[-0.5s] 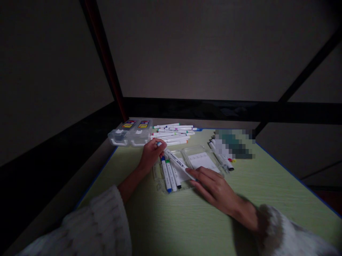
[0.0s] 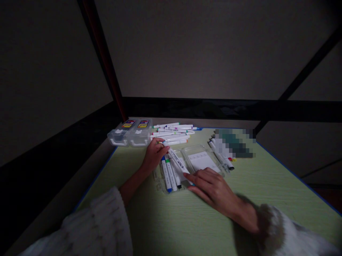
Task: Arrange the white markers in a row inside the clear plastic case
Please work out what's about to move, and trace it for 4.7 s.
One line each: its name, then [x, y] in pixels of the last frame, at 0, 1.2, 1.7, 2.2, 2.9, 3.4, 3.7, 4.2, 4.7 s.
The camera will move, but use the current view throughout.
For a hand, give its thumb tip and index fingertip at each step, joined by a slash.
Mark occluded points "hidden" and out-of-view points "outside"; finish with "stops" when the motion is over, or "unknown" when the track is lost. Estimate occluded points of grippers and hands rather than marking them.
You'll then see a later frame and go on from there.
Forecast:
white marker with light blue ends: [177, 161] [178, 166] [178, 167] [179, 168] [179, 168] [179, 168] [178, 169] [178, 168] [179, 163]
left hand: [168, 147]/[165, 143] [170, 153]/[171, 144] [169, 154]/[172, 147] [171, 155]/[175, 150] [169, 153]/[175, 150] [169, 153]/[175, 150] [169, 154]/[175, 150] [169, 155]/[174, 150] [167, 151]/[172, 146]
right hand: [190, 189]/[183, 177] [185, 196]/[179, 181] [183, 196]/[179, 180] [182, 196]/[179, 181] [182, 195]/[178, 181] [182, 195]/[178, 182] [182, 197]/[178, 181] [182, 195]/[178, 182] [187, 188]/[181, 176]

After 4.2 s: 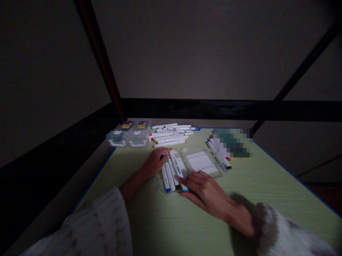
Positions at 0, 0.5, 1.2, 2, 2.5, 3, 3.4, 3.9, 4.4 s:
white marker with light blue ends: [177, 169] [177, 164] [185, 156] [187, 157] [186, 156] [189, 155] [214, 143] [221, 148] [221, 149]
left hand: [167, 155]/[173, 150] [166, 152]/[171, 146] [164, 148]/[170, 144] [163, 152]/[168, 148] [161, 151]/[166, 150] [155, 154]/[164, 151] [154, 153]/[162, 152] stops
right hand: [181, 195]/[177, 182] [185, 188]/[179, 176] [200, 168]/[197, 166] [200, 168]/[199, 168] [200, 169]/[199, 169] [203, 166]/[201, 166] [223, 155]/[225, 158] [229, 158]/[231, 163] [225, 158]/[223, 153]

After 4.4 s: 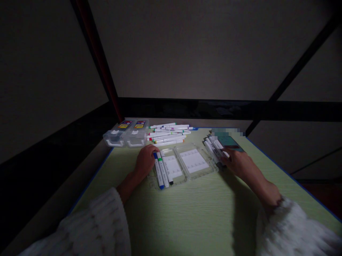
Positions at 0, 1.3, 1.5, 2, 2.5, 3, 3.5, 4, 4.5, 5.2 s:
white marker with light blue ends: [219, 148] [213, 149] [212, 149] [210, 149] [210, 150] [214, 153] stops
left hand: [153, 153]/[160, 153] [154, 153]/[160, 154] [154, 152]/[160, 154] [153, 153]/[160, 153] [151, 153]/[159, 150] [157, 150]/[161, 147] [156, 150]/[160, 148] [154, 151]/[158, 150] [155, 152]/[158, 149] [156, 148]/[158, 146]
right hand: [223, 157]/[221, 152] [220, 158]/[218, 154] [220, 158]/[217, 154] [217, 158]/[216, 155] [216, 156]/[212, 150] [200, 170]/[196, 171] [198, 173]/[196, 176] [196, 175]/[195, 178] [189, 182]/[191, 183] [188, 183]/[192, 185]

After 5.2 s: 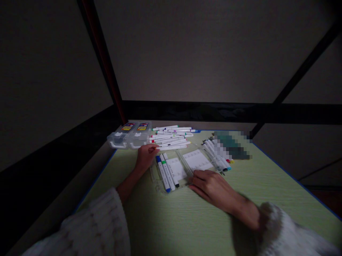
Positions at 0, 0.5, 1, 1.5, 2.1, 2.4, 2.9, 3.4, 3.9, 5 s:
white marker with orange ends: [172, 147] [171, 146] [172, 146] [172, 149] [173, 154] [175, 158] [177, 168] [178, 169] [179, 173] [178, 169]
left hand: [159, 150]/[160, 148] [158, 147]/[158, 147] [156, 144]/[157, 147] [155, 141]/[156, 148] [155, 141]/[155, 150] [156, 142]/[155, 152] [161, 144]/[159, 156] [164, 147]/[164, 153] [166, 152]/[165, 154] [164, 153]/[169, 152]
right hand: [190, 186]/[194, 188] [191, 186]/[194, 188] [191, 186]/[192, 187] [190, 186]/[193, 188] [193, 181]/[193, 185] [194, 180]/[196, 183] [195, 185]/[195, 185] [193, 187]/[189, 184] [188, 189]/[183, 184] [185, 196]/[181, 184]

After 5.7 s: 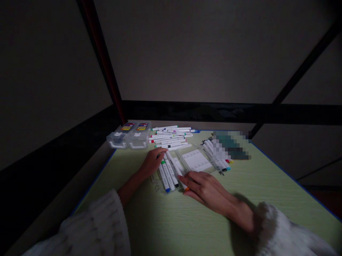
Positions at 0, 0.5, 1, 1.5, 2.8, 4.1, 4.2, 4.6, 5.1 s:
white marker with orange ends: [177, 169] [177, 169] [177, 169] [176, 169] [177, 168] [185, 167] [186, 167] [196, 168] [211, 176]
left hand: [164, 154]/[169, 152] [163, 153]/[169, 150] [162, 154]/[170, 153] [162, 156]/[169, 152] [163, 155]/[169, 151] [165, 154]/[170, 147] [167, 154]/[171, 148] [173, 159]/[174, 155] [181, 170]/[182, 167]
right hand: [184, 194]/[178, 179] [183, 191]/[177, 178] [183, 191]/[177, 178] [183, 191]/[177, 178] [184, 192]/[177, 177] [204, 190]/[191, 174] [208, 190]/[192, 175] [225, 187]/[212, 177] [211, 181]/[209, 173]

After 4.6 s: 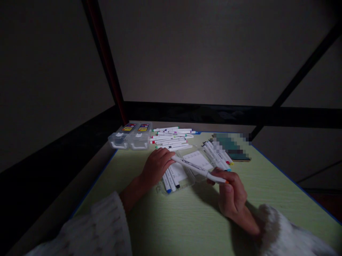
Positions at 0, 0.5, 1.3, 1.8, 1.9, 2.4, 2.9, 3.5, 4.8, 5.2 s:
white marker with orange ends: [197, 169] [213, 177] [207, 160] [201, 153] [200, 153] [202, 143] [216, 144] [219, 148] [219, 150] [219, 151]
left hand: [174, 160]/[176, 156] [182, 171]/[183, 168] [196, 184]/[194, 180] [193, 182]/[191, 183] [191, 180]/[190, 181] [187, 175]/[186, 178] stops
right hand: [226, 187]/[214, 178] [213, 182]/[210, 174] [194, 178]/[194, 177] [194, 176]/[196, 179] [196, 174]/[196, 176] [208, 157]/[210, 160] [222, 157]/[223, 159] [227, 160]/[225, 160] [224, 160]/[226, 158] [228, 157]/[227, 159]

